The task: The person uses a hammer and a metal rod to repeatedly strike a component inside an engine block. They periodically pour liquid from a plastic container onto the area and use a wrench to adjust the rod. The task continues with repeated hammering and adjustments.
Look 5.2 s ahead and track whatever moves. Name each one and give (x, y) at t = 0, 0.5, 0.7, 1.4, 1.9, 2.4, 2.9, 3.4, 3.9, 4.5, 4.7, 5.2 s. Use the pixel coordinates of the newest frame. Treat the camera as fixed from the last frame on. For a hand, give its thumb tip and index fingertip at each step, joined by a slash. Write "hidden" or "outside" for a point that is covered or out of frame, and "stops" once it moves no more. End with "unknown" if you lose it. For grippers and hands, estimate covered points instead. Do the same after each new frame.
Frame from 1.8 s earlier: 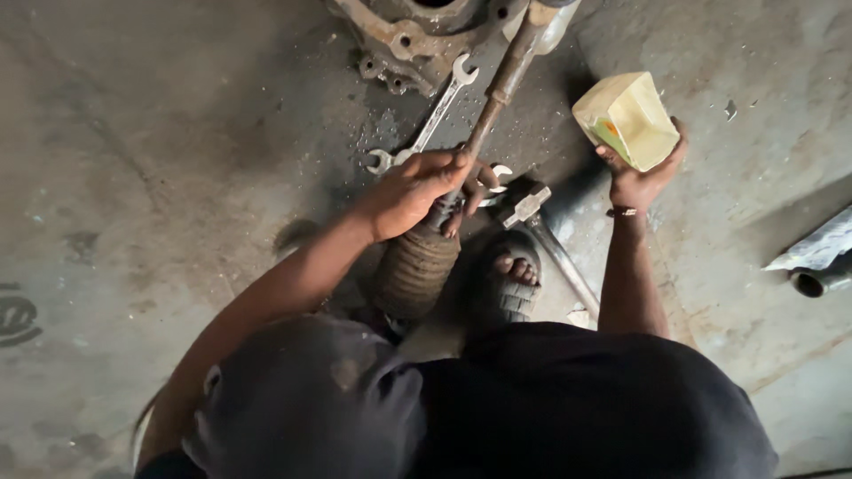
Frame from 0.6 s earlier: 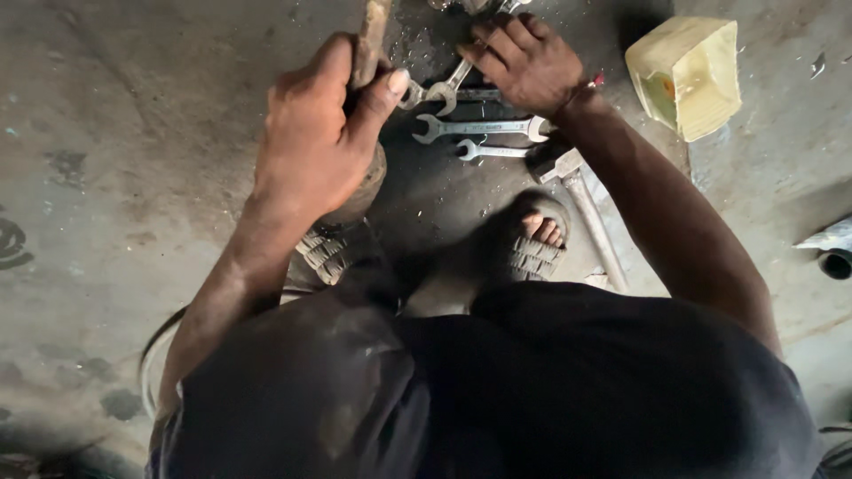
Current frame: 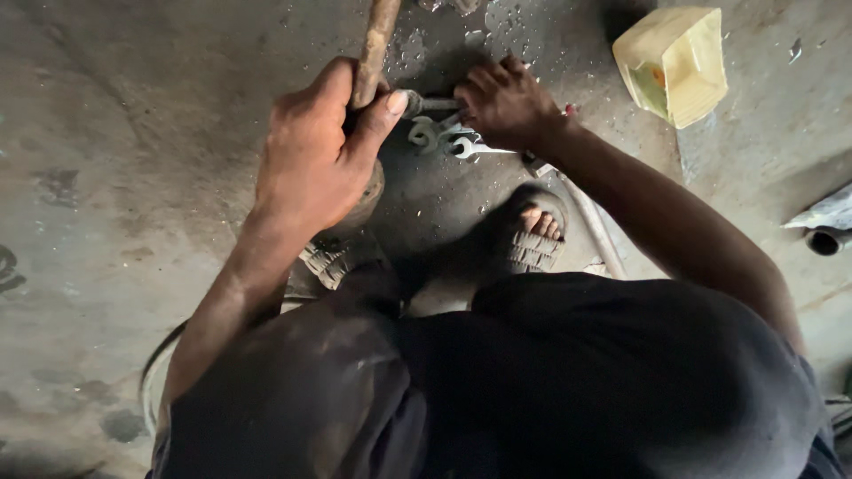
metal tie rod with ribbed rubber boot: (359, 106) (365, 111) (368, 111) (369, 98) (438, 86) (496, 68) (476, 57) (471, 52) (470, 39) (472, 41) (470, 40) (471, 47)
cut-open yellowish plastic container: (672, 64) (672, 64) (672, 64) (672, 64) (672, 64) (661, 91) (677, 75) (712, 55) (679, 37) (676, 26) (686, 19) (688, 19)
bunch of silver open-end wrenches: (477, 125) (500, 134) (495, 142) (519, 163) (678, 197) (647, 211) stops
left hand: (404, 95)/(371, 98) (408, 97)/(372, 103) (406, 95)/(379, 96) (415, 92)/(389, 99) (473, 104)/(430, 88) (531, 86)/(508, 87) (499, 73)/(471, 55) (503, 70)/(468, 62) (499, 57)/(466, 48) (501, 55)/(470, 50) (497, 58)/(470, 52) (502, 54)/(481, 54)
right hand: (460, 115)/(467, 88) (497, 130)/(500, 104) (488, 165)/(490, 122) (494, 154)/(502, 139) (654, 195)/(662, 189) (603, 138)/(701, 102) (650, 110)/(724, 80) (687, 126)/(792, 50) (664, 103)/(762, 21) (675, 90)/(779, 0) (676, 87)/(789, 1) (672, 93)/outside

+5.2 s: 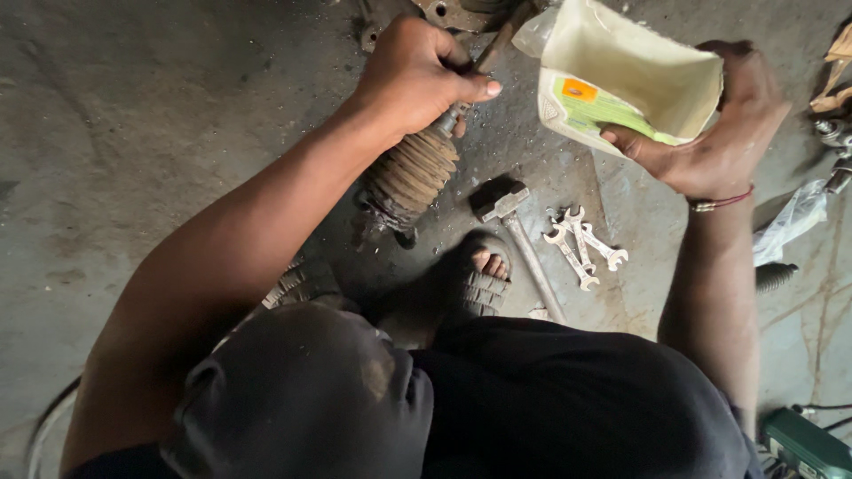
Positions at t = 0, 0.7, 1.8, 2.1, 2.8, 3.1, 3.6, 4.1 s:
metal tie rod with ribbed rubber boot: (469, 80) (470, 83) (429, 100) (435, 103) (464, 118) (474, 103) (476, 91) (480, 91)
cut-open yellowish plastic container: (628, 80) (580, 152) (593, 176) stops
small sledgehammer: (516, 233) (516, 233) (516, 233) (516, 233) (497, 234) (545, 223) (604, 100) (839, 280)
left hand: (494, 87)/(476, 88) (484, 78)/(473, 104) (382, 104)/(384, 76) (469, 145)/(411, 89) (467, 138)/(443, 150) (481, 113)/(444, 134) (482, 101)/(442, 125) (488, 101)/(447, 123)
right hand: (616, 135)/(692, 69) (557, 174)/(611, 156) (397, 184)/(380, 133) (394, 202)/(397, 133) (492, 245)/(506, 240) (549, 245)/(540, 249) (601, 125)/(579, 153) outside/(842, 292)

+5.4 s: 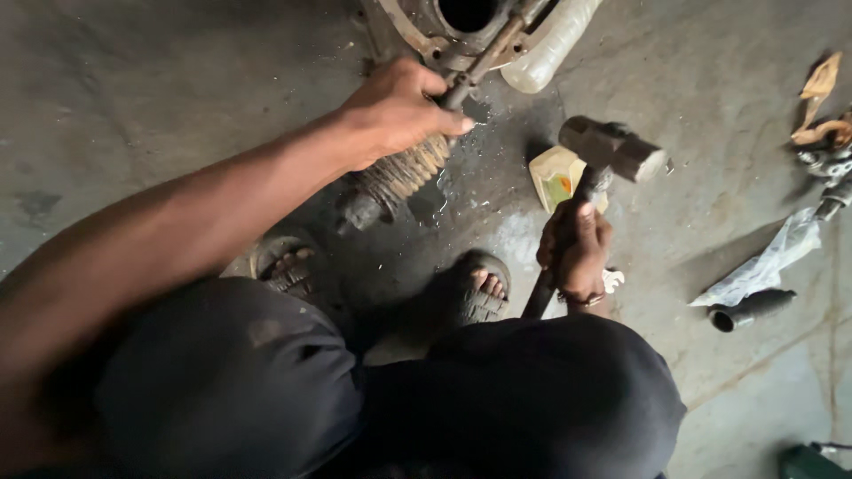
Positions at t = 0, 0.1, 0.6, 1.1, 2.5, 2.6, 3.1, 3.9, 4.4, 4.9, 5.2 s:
metal tie rod with ribbed rubber boot: (450, 104) (459, 111) (458, 106) (467, 110) (470, 102) (468, 97) (467, 103) (472, 102) (473, 106) (469, 110) (461, 110)
small sledgehammer: (591, 184) (573, 196) (558, 184) (586, 170) (710, 146) (741, 192) (763, 162) (742, 207) (756, 195) (627, 130) (594, 154)
left hand: (459, 130)/(447, 130) (458, 138)/(460, 137) (460, 132)/(464, 125) (477, 128)/(468, 136) (469, 107)/(466, 122) (472, 108)/(467, 124) (468, 111)/(467, 127) (472, 116)/(470, 129) (470, 119)/(467, 133) (472, 114)/(471, 130) (461, 99)/(469, 122)
right hand: (592, 203)/(557, 217) (572, 213)/(539, 232) (560, 204)/(529, 223) (587, 198)/(545, 209) (638, 138)/(636, 153) (665, 144)/(652, 150) (698, 154)/(670, 176) (654, 182)/(671, 167) (738, 201)/(690, 171) (623, 155)/(590, 181) (591, 176)/(564, 190)

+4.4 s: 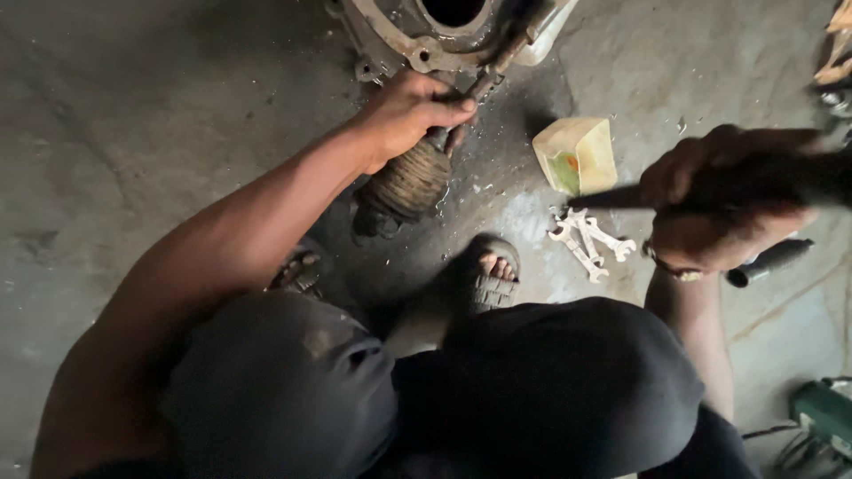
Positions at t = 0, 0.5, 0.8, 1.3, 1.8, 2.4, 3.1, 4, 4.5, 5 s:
small sledgehammer: (779, 180) (634, 114) (599, 141) (605, 106) (595, 110) (585, 85) (609, 74) (722, 159) (653, 119) (601, 89)
left hand: (467, 115)/(464, 129) (468, 110)/(469, 126) (456, 96)/(466, 119) (476, 124)/(454, 128) (481, 115)/(462, 130) (481, 106)/(463, 133) (473, 112)/(458, 136) (481, 117)/(451, 139) (476, 109)/(457, 130) (463, 104)/(449, 123)
right hand: (759, 189)/(705, 157) (631, 139)/(597, 167) (599, 163)/(571, 177) (598, 132)/(582, 141) (587, 136)/(574, 140) (566, 113)/(564, 126) (596, 114)/(586, 146) (691, 195)/(669, 196) (641, 153)/(626, 163) (594, 124)/(582, 153)

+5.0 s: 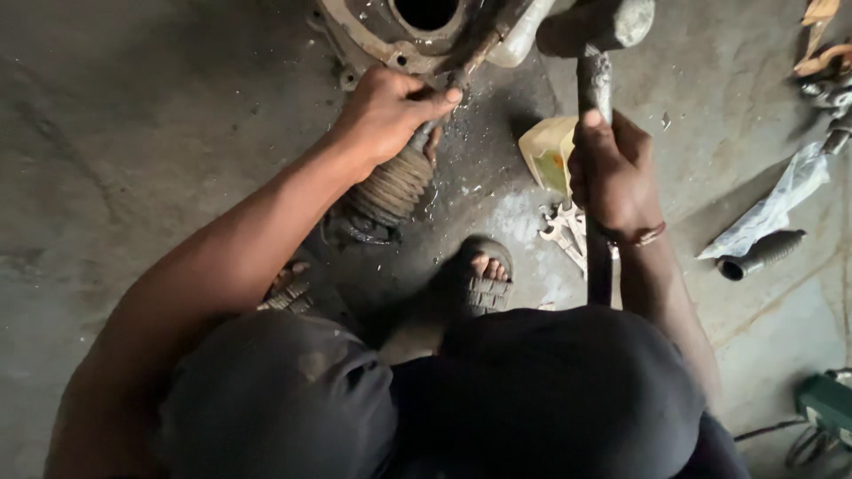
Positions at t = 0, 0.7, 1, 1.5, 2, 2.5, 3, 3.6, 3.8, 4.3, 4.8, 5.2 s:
metal tie rod with ribbed rubber boot: (447, 93) (448, 95) (450, 103) (452, 97) (442, 104) (448, 100) (446, 98) (444, 98) (438, 102) (433, 110) (437, 109) (446, 109)
small sledgehammer: (595, 80) (570, 162) (621, 88) (740, 181) (639, 90) (571, 57) (568, 66) (665, 92) (576, 104) (514, 213) (527, 208) (676, 123)
left hand: (455, 101)/(442, 121) (459, 104)/(448, 115) (464, 114)/(452, 128) (464, 108)/(452, 135) (461, 109)/(443, 137) (463, 108)/(441, 131) (461, 108)/(446, 130) (459, 106)/(438, 134) (455, 97)/(445, 124) (450, 133)/(445, 128) (450, 117)/(447, 133) (454, 116)/(450, 131)
right hand: (589, 116)/(577, 146) (570, 185)/(547, 198) (608, 127)/(582, 134) (659, 150)/(635, 151) (632, 120)/(627, 139) (578, 99)/(571, 134) (561, 97)/(559, 112) (619, 102)/(596, 115) (569, 128)/(560, 160) (505, 231)/(521, 243) (513, 226)/(518, 231) (635, 175)/(611, 162)

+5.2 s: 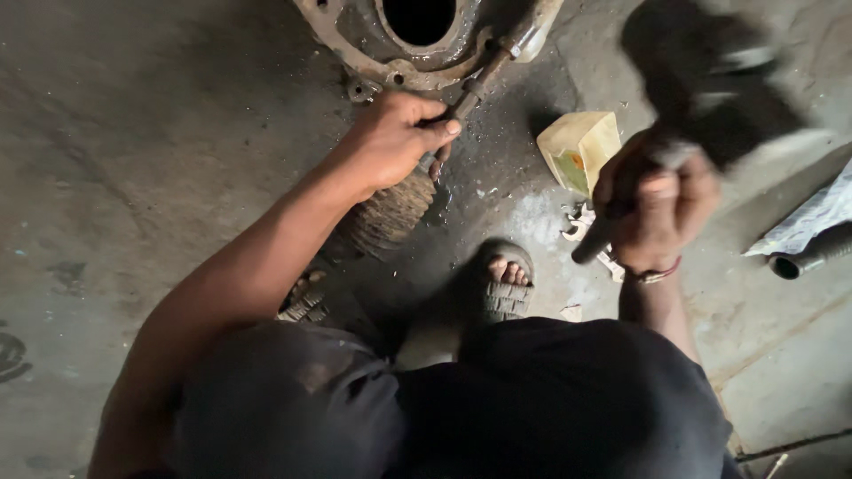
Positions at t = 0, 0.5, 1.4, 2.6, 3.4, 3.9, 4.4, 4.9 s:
metal tie rod with ribbed rubber boot: (450, 120) (448, 120) (434, 107) (447, 174) (438, 193) (437, 183) (452, 176) (449, 163)
small sledgehammer: (679, 146) (653, 107) (726, 125) (570, 259) (572, 219) stops
bunch of silver open-end wrenches: (592, 239) (592, 239) (592, 239) (592, 239) (592, 239) (579, 197) (582, 177) (587, 176)
left hand: (457, 127)/(455, 142) (458, 124)/(450, 143) (444, 116)/(445, 126) (459, 189)/(444, 162) (453, 201)/(446, 193) (450, 192)/(436, 181) (449, 180)/(449, 173) (447, 176)/(439, 171)
right hand: (652, 185)/(627, 168) (649, 118)/(638, 119) (721, 160)/(665, 167) (557, 277)/(576, 276) (606, 192)/(618, 176) (587, 196)/(592, 191) (611, 187)/(628, 170) (624, 178)/(628, 168)

